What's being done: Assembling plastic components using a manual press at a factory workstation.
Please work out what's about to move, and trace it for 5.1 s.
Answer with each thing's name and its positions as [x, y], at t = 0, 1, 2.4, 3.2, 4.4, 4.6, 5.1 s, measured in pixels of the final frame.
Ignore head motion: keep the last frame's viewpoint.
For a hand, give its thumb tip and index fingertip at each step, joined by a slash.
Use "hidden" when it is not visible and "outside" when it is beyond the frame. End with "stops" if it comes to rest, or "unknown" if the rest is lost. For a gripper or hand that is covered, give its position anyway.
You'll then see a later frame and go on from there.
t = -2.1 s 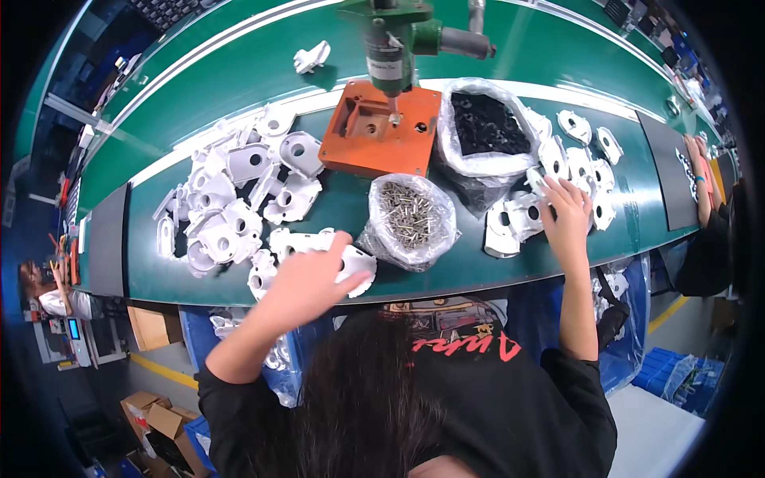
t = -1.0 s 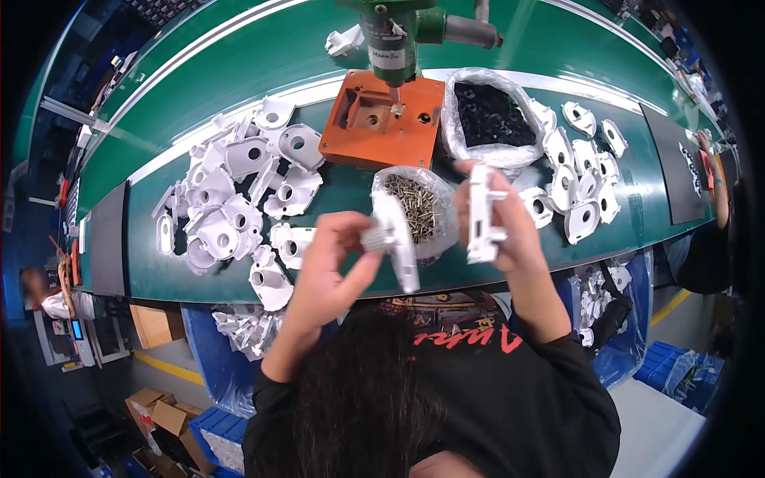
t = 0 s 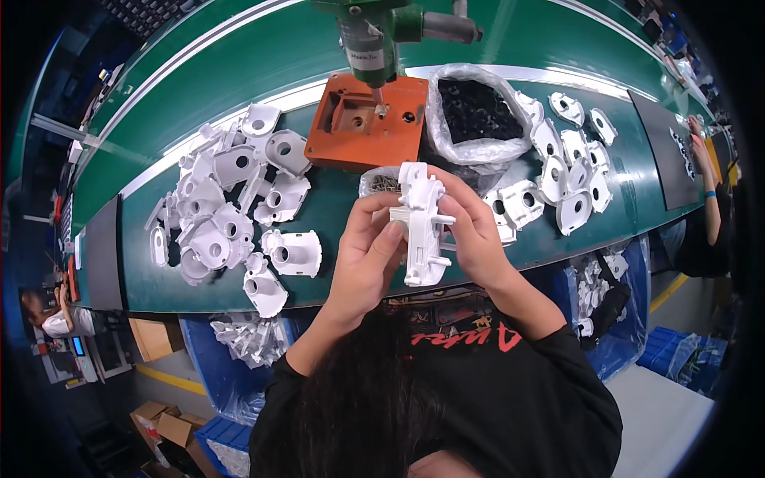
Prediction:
white plastic housing with tube socket: [412, 223] [366, 112] stops
white plastic plate with pegs: [429, 233] [374, 119] [375, 125] [378, 126] stops
left hand: [396, 224]/[393, 193] [342, 131]/[346, 122] [359, 135]/[360, 125] [357, 129]/[361, 127] unknown
right hand: [439, 196]/[416, 168] [443, 117]/[447, 112] [400, 94]/[400, 93] [391, 106]/[390, 97] [390, 119]/[384, 107] [392, 122]/[387, 108] [400, 200]/[395, 191]

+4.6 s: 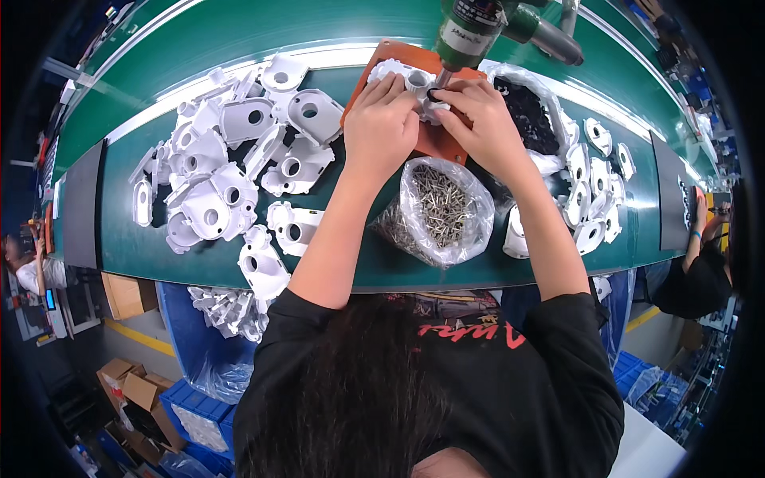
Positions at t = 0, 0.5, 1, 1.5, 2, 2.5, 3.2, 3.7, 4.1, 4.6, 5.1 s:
small metal pin: hidden hidden hidden hidden hidden hidden hidden hidden [437, 195] [442, 158] [450, 88]
right hand: [444, 109]/[441, 94] [438, 195]/[435, 185] [436, 191]/[434, 183] [446, 201]/[442, 193] [436, 206]/[433, 200] [441, 207]/[439, 200] [439, 205]/[444, 200] [441, 206]/[446, 201] [450, 198]/[444, 193] [458, 163]/[449, 152] [451, 84]/[446, 80]

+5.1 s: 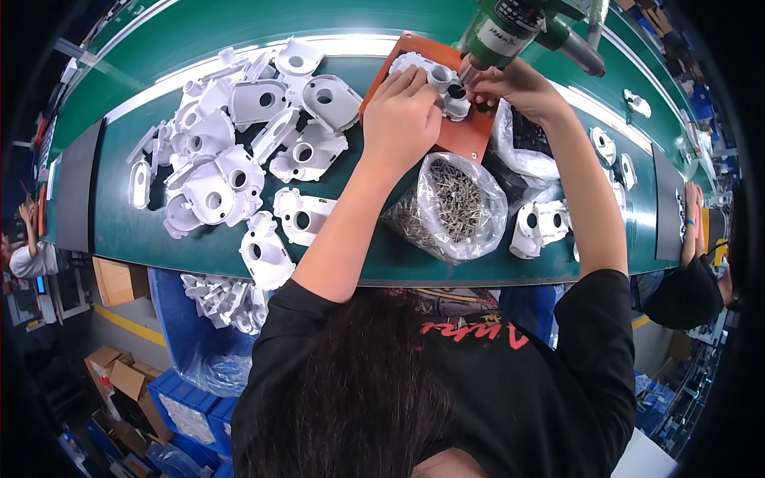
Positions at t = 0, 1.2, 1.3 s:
white plastic housing with tube socket: [438, 81] [439, 77] [420, 76]
white plastic plate with pegs: [452, 105] [456, 101] [438, 98]

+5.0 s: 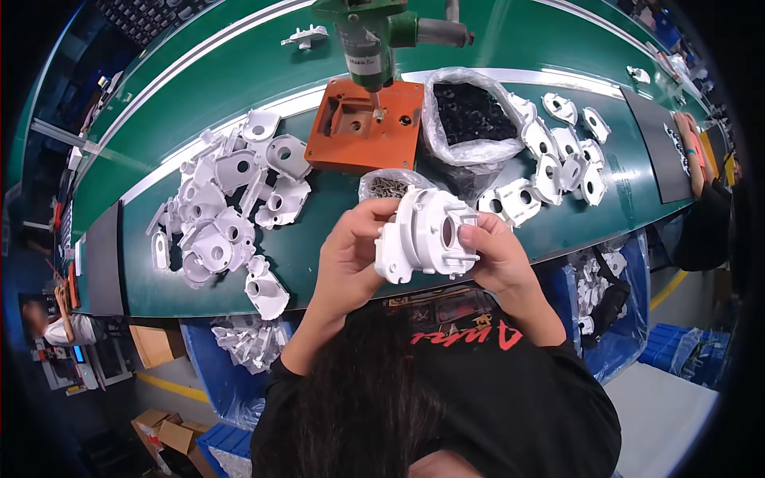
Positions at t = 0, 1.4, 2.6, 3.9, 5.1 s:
white plastic housing with tube socket: [402, 239] [409, 244] [361, 115] stops
white plastic plate with pegs: [443, 233] [442, 248] [373, 123] [385, 127] [392, 128]
small black plastic cap: hidden hidden [464, 135] [385, 113] [387, 114]
left hand: [406, 256]/[385, 229] [402, 249]/[408, 240] [351, 132]/[347, 126] [362, 130]/[361, 120] [364, 131]/[361, 123]
right hand: [464, 227]/[439, 223] [456, 250]/[441, 209] [456, 136]/[461, 132] [395, 132]/[384, 117] [400, 98]/[405, 99]

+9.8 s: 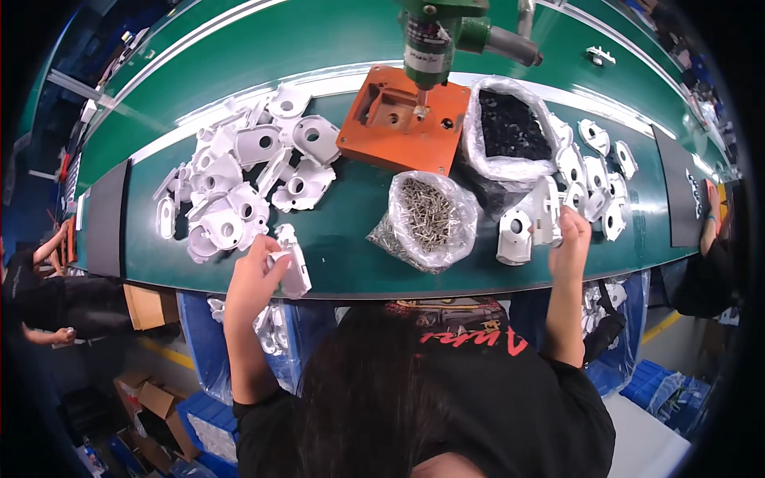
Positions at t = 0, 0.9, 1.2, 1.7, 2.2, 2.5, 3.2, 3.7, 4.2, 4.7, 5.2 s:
white plastic housing with tube socket: [288, 262] [422, 224] [433, 217] [425, 177] [409, 108] stops
white plastic plate with pegs: [545, 212] [448, 248] [449, 236] [440, 201] [423, 119] [425, 117] [418, 124] stops
left hand: [289, 259]/[277, 247] [416, 236]/[420, 200] [424, 223]/[420, 185] [405, 208]/[396, 183] [384, 130]/[389, 114] [389, 119]/[390, 107] [406, 127]/[406, 115] stops
right hand: [563, 213]/[545, 219] [445, 284]/[453, 228] [436, 277]/[450, 228] [438, 260]/[456, 226] [508, 156]/[508, 142] [509, 155]/[513, 148] [447, 113]/[452, 110] [433, 110]/[441, 110] [429, 196]/[431, 189] [426, 204]/[425, 196] [423, 208]/[424, 201]

